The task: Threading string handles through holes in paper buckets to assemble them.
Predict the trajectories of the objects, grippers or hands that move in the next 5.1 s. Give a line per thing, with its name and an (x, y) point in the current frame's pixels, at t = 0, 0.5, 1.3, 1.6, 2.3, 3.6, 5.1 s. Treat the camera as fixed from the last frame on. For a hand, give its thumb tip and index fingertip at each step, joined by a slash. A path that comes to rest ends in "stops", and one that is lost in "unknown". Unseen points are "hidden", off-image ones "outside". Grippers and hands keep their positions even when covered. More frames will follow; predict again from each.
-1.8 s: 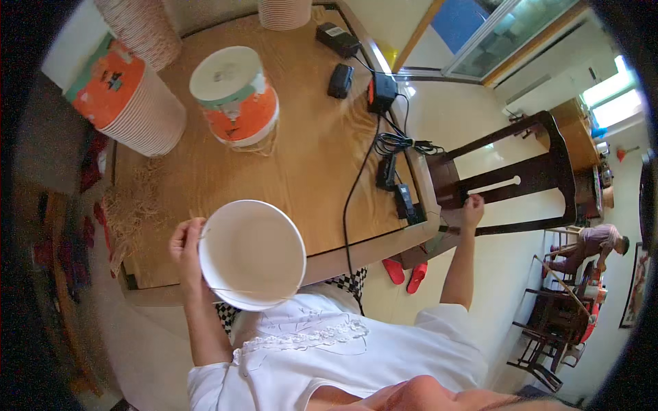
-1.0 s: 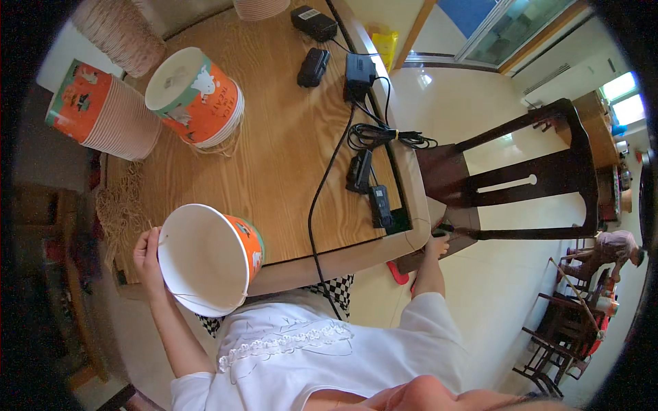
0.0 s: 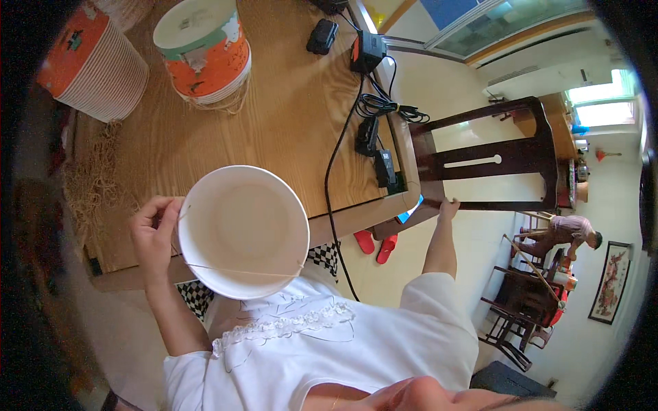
orange and green paper bucket: (244, 232) (218, 243) (198, 273) (200, 279) (196, 288) (192, 290) (190, 289)
tan twine string handle: (242, 271) (224, 276) (190, 286) (194, 294) (196, 297) (193, 302) (190, 305)
left hand: (175, 202)/(178, 200) (165, 207)/(170, 202) (158, 215)/(161, 207) (164, 219)/(166, 214) (154, 237)/(159, 232) stops
right hand: (445, 196)/(452, 198) (340, 94)/(331, 82) (156, 204)/(153, 197) (155, 213)/(154, 208) (157, 219)/(163, 218) (159, 230)/(156, 224) (155, 232)/(148, 223)

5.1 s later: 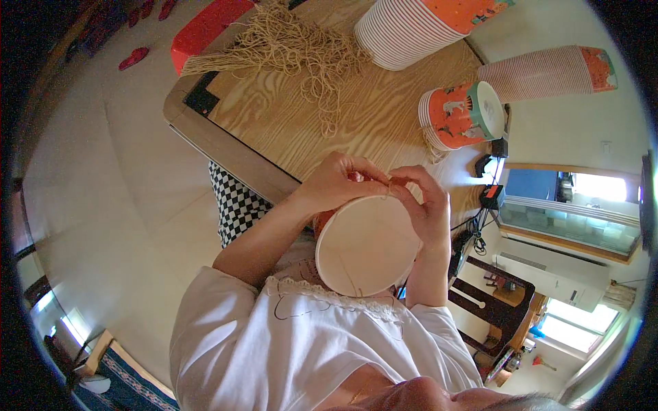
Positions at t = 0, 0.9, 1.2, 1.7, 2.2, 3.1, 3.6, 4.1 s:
right hand: (391, 188)/(396, 178) (383, 194)/(391, 181) (384, 195)/(389, 188) (380, 195)/(387, 188) (386, 189)/(390, 186) stops

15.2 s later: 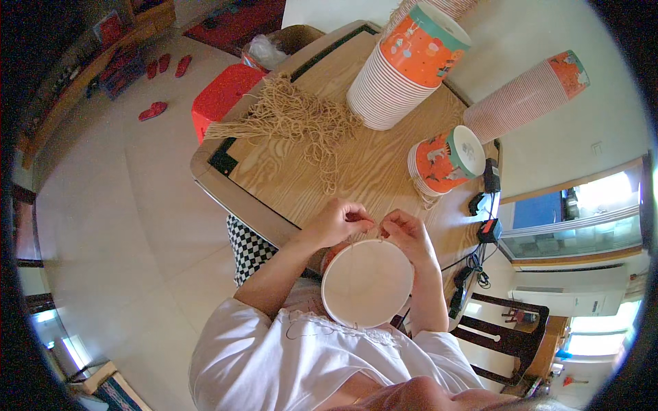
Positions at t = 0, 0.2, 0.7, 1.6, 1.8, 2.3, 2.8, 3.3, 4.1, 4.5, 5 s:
orange and green paper bucket: (367, 282) (361, 279) (365, 279) (360, 284) (361, 284) (362, 280) (361, 284) (364, 281) (351, 264) (357, 262) (390, 251)
tan twine string handle: (350, 271) (346, 272) (354, 272) (343, 279) (342, 279) (343, 275) (343, 280) (343, 270) (420, 272) (387, 233) (393, 249)
left hand: (371, 227)/(369, 223) (368, 225)/(367, 224) (368, 223)/(365, 221) (368, 240)/(369, 236) (369, 239)/(370, 235) (373, 233)/(373, 231) (369, 236)/(368, 233) (364, 223)/(363, 219) (311, 257)/(321, 233) (306, 250)/(321, 227) (321, 253)/(326, 220)
right hand: (382, 228)/(383, 229) (382, 229)/(382, 229) (373, 227)/(375, 223) (375, 242)/(375, 238) (375, 241)/(376, 237) (379, 235)/(381, 230) (379, 244)/(378, 241) (393, 240)/(393, 235) (429, 303)/(415, 274) (404, 251)/(405, 233) (441, 246)/(446, 221)

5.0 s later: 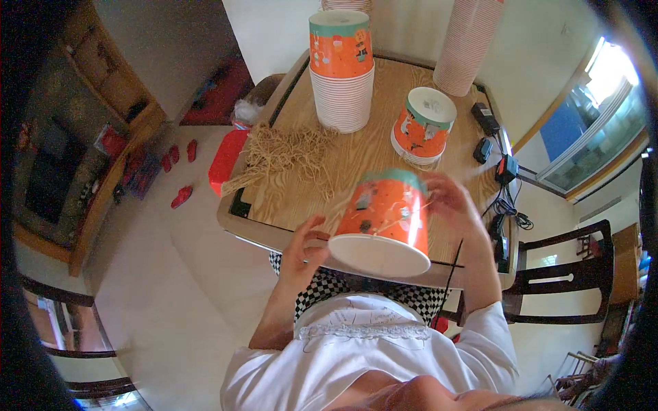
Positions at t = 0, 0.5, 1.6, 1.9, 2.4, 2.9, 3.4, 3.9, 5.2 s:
orange and green paper bucket: (381, 223) (439, 87) (425, 119) stops
tan twine string handle: (389, 222) (432, 109) (421, 143) (419, 145) hidden hidden hidden hidden hidden
left hand: (324, 246)/(318, 218) (336, 221)/(333, 208) (337, 223)/(334, 211) (336, 223)/(334, 211) (334, 225)/(331, 209) (339, 217)/(328, 189) (340, 217)/(334, 191) (341, 220)/(348, 201) (341, 218)/(343, 216)
right hand: (433, 201)/(428, 176) (475, 95)/(471, 76) (455, 124)/(451, 112) (454, 128)/(450, 116) (448, 143)/(451, 123) (355, 215)/(353, 195) (351, 222)/(343, 218) (358, 212)/(360, 191) (359, 213)/(355, 202)

